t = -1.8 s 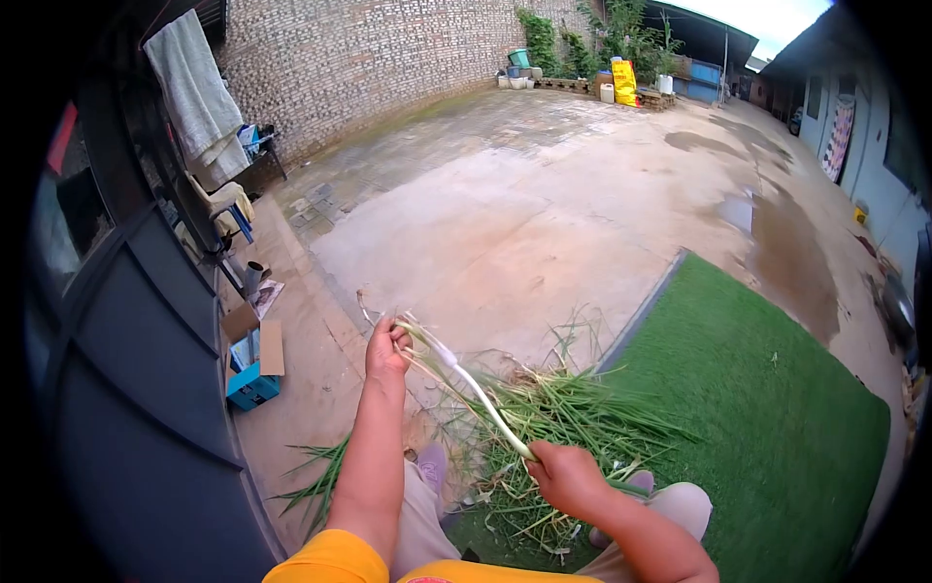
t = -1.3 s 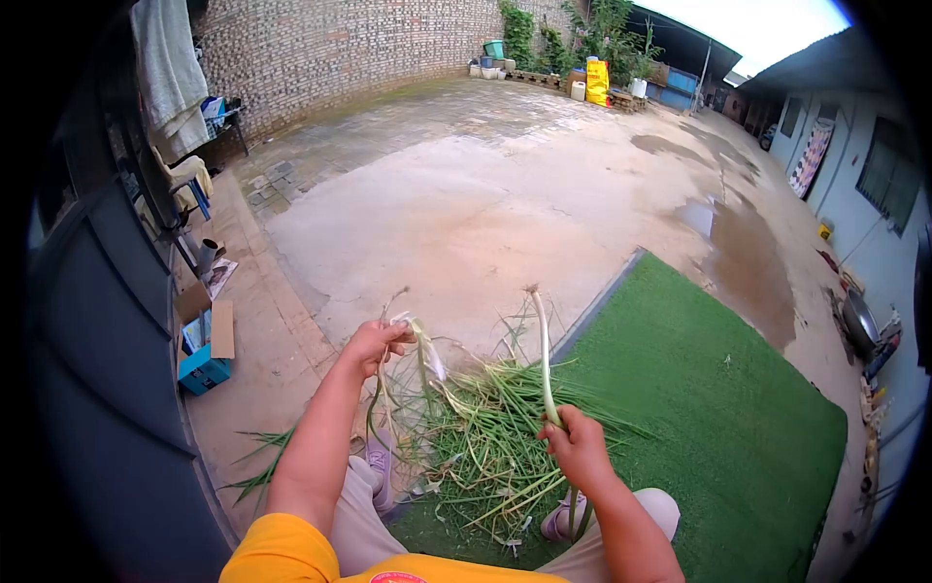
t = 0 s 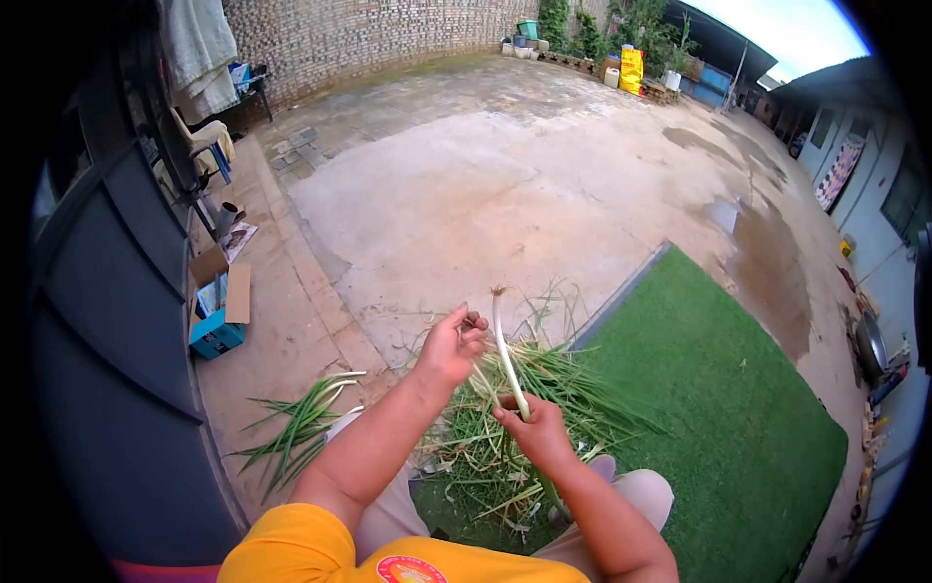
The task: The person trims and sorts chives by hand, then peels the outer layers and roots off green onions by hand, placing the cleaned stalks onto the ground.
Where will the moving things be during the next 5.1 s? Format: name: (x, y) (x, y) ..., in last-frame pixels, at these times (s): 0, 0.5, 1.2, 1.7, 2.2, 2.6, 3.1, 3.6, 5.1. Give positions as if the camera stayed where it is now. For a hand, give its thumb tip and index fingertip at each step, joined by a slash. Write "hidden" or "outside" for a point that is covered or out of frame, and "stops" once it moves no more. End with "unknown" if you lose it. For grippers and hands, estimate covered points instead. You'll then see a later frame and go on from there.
pair of green onions, one thick and one thin: (523, 408) (552, 419) (549, 408) (569, 404) (548, 399) (545, 404) (540, 406) (556, 409) (541, 409)
left hand: (462, 305)/(469, 316) (399, 271)/(408, 275) (525, 355)/(511, 367) (475, 312)/(471, 318) (505, 327)/(505, 340) (475, 301)/(476, 312) (497, 319)/(490, 332) (450, 286)/(442, 296) (428, 282)/(429, 288)
right hand: (496, 411)/(500, 404) (526, 439)/(532, 439) (525, 423)/(534, 424) (543, 420)/(550, 420) (530, 399)/(527, 405) (533, 395)/(526, 402) (519, 409)/(518, 405) (535, 407)/(535, 406) (527, 414)/(524, 417)

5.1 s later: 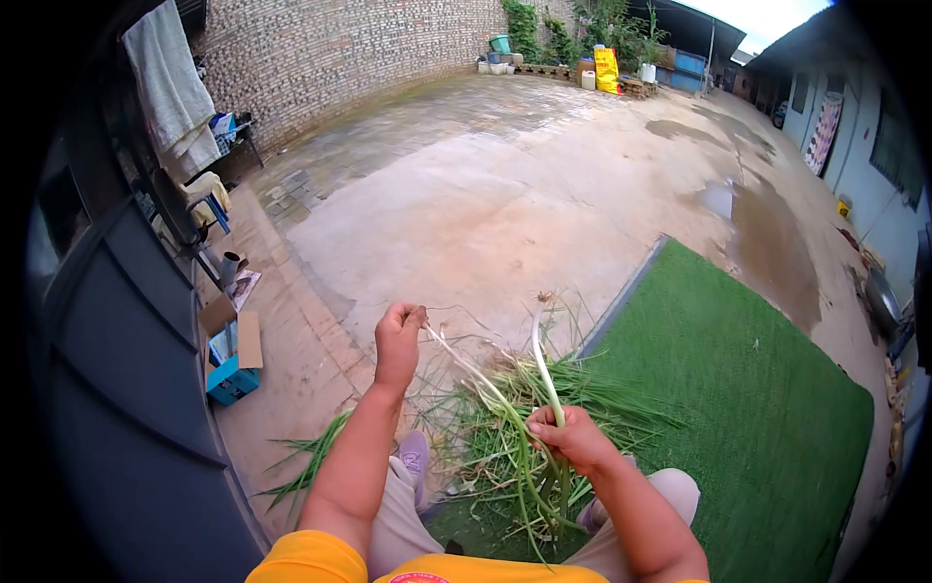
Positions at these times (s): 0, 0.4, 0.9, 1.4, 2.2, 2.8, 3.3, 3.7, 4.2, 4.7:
pair of green onions, one thick and one thin: (543, 420) (556, 419) (565, 416) (550, 407) (554, 414) (560, 416) (564, 417) (565, 414) (560, 426) (567, 424)
left hand: (421, 311)/(423, 317) (346, 293)/(350, 300) (468, 354)/(476, 362) (528, 360)/(525, 381) (510, 344)/(514, 363) (517, 343)/(507, 360) (509, 352)/(502, 357) (421, 306)/(426, 317) (512, 398)/(508, 396) (402, 317)/(392, 328)
right hand: (529, 426)/(528, 429) (542, 431)/(540, 434) (549, 425)/(548, 428) (523, 410)/(524, 409) (529, 419)/(531, 420) (542, 419)/(529, 426) (543, 418)/(541, 422) (543, 415)/(539, 420) (538, 421)/(531, 429) (546, 426)/(539, 436)

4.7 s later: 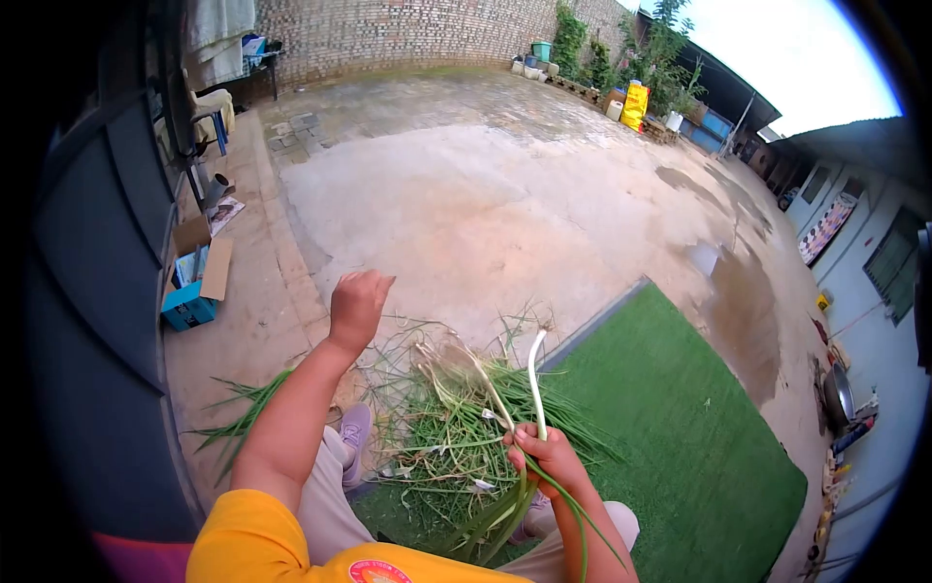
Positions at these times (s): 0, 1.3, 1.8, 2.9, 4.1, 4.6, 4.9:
pair of green onions, one thick and one thin: (529, 434) (470, 420) (332, 325) (286, 395) hidden hidden hidden
bunch of several slender green onions: hidden hidden hidden hidden (511, 378) (503, 411) (544, 373)
left hand: (392, 287)/(379, 296) (461, 358)/(467, 366) (234, 253)/(246, 253) (333, 347)/(336, 331) (462, 337)/(470, 333) (473, 349)/(489, 337) (461, 319)/(445, 290)
right hand: (514, 431)/(505, 440) (452, 433)/(454, 440) (445, 447)/(448, 440) (526, 421)/(523, 415) (562, 435)/(568, 425) (506, 446)/(502, 433) (533, 410)/(535, 402)

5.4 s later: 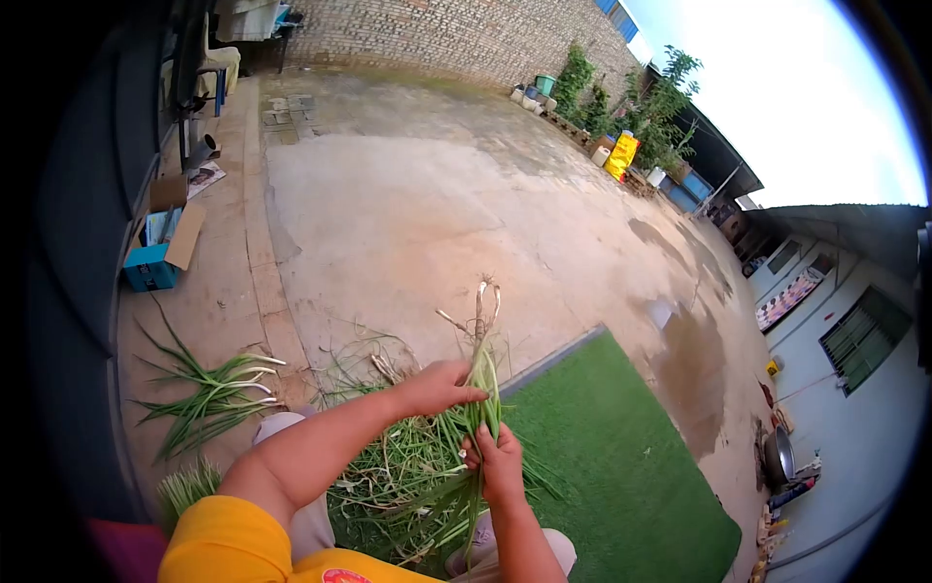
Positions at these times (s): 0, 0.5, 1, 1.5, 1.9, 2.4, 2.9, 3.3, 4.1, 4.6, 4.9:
bunch of several slender green onions: (485, 401) (500, 429) (476, 428) (472, 423) (488, 430) (489, 426) (487, 436) (532, 442) (517, 425) (495, 439) (501, 446)
left hand: (483, 393)/(481, 385) (423, 301)/(424, 320) (474, 363)/(462, 373) (473, 348)/(452, 354) (401, 288)/(390, 305) (477, 356)/(473, 363) (462, 354)/(453, 355) (450, 347)/(451, 347) (371, 277)/(381, 290) (452, 388)/(460, 373) (435, 384)/(435, 385)
right hand: (482, 425)/(477, 427) (522, 440)/(488, 456) (499, 448)/(481, 456) (484, 444)/(469, 455) (504, 453)/(486, 459) (505, 447)/(487, 454) (505, 459)/(489, 465) (550, 458)/(523, 470) (532, 448)/(506, 458) (515, 454)/(490, 466) (525, 460)/(505, 476)

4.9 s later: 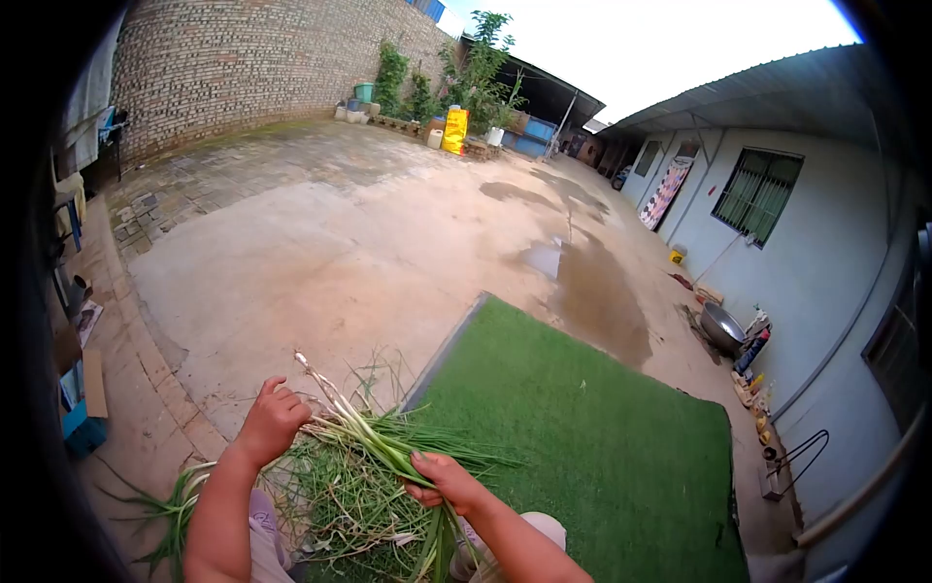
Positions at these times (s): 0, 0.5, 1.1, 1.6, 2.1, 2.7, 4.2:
bunch of several slender green onions: (387, 449) (421, 453) (358, 456) (362, 479) (365, 484) (351, 482) (369, 465)
left hand: (306, 419)/(306, 420) (249, 394)/(248, 397) (341, 419)/(357, 428) (373, 438)/(387, 452) (375, 448)/(375, 461) (373, 461)/(374, 469) (376, 466)/(371, 454)
right hand: (414, 453)/(407, 474) (446, 457)/(439, 476) (375, 478)/(381, 480) (393, 424)/(385, 430) (407, 406)/(399, 418) (386, 423)/(390, 434) (369, 443)/(377, 447)

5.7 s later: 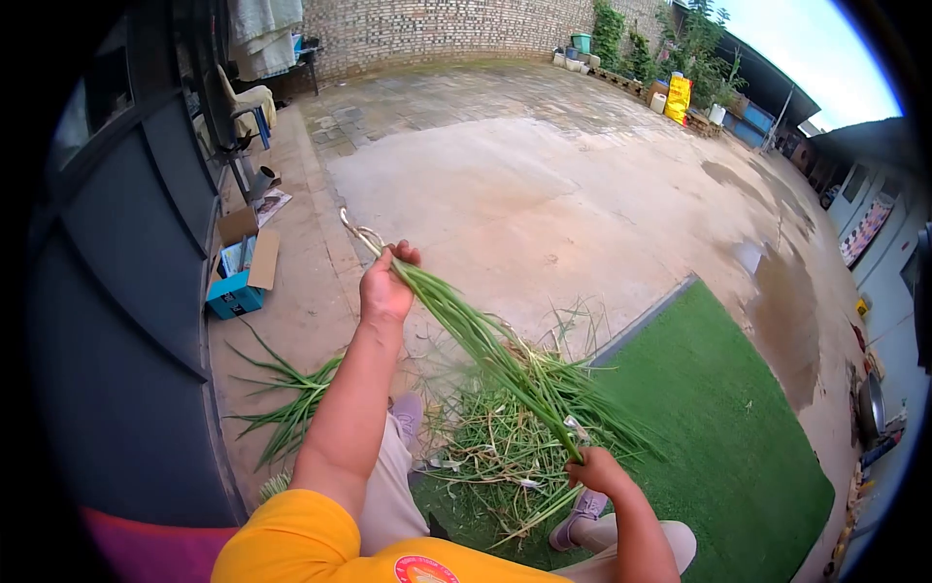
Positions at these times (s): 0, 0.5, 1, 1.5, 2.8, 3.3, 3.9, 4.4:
bunch of several slender green onions: (459, 313) (443, 311) (472, 303) (393, 276) (294, 375) (330, 386) stops
small bunch of thin green onions: (553, 504) (553, 504) (553, 504) (553, 504) (553, 504) (553, 504) (573, 488) (543, 378)
left hand: (386, 248)/(394, 247) (390, 260)/(399, 261) (420, 252)/(431, 252) (339, 238)/(349, 236) (323, 368)/(321, 353) (392, 334)/(402, 327) (499, 428)/(512, 408) (491, 432)/(507, 407)
right hand: (569, 469)/(571, 469) (561, 423)/(562, 411) (504, 418)/(508, 420) (536, 501)/(535, 486) (546, 445)/(545, 431) (572, 451)/(574, 444) (541, 509)/(538, 506) (545, 393)/(556, 389)

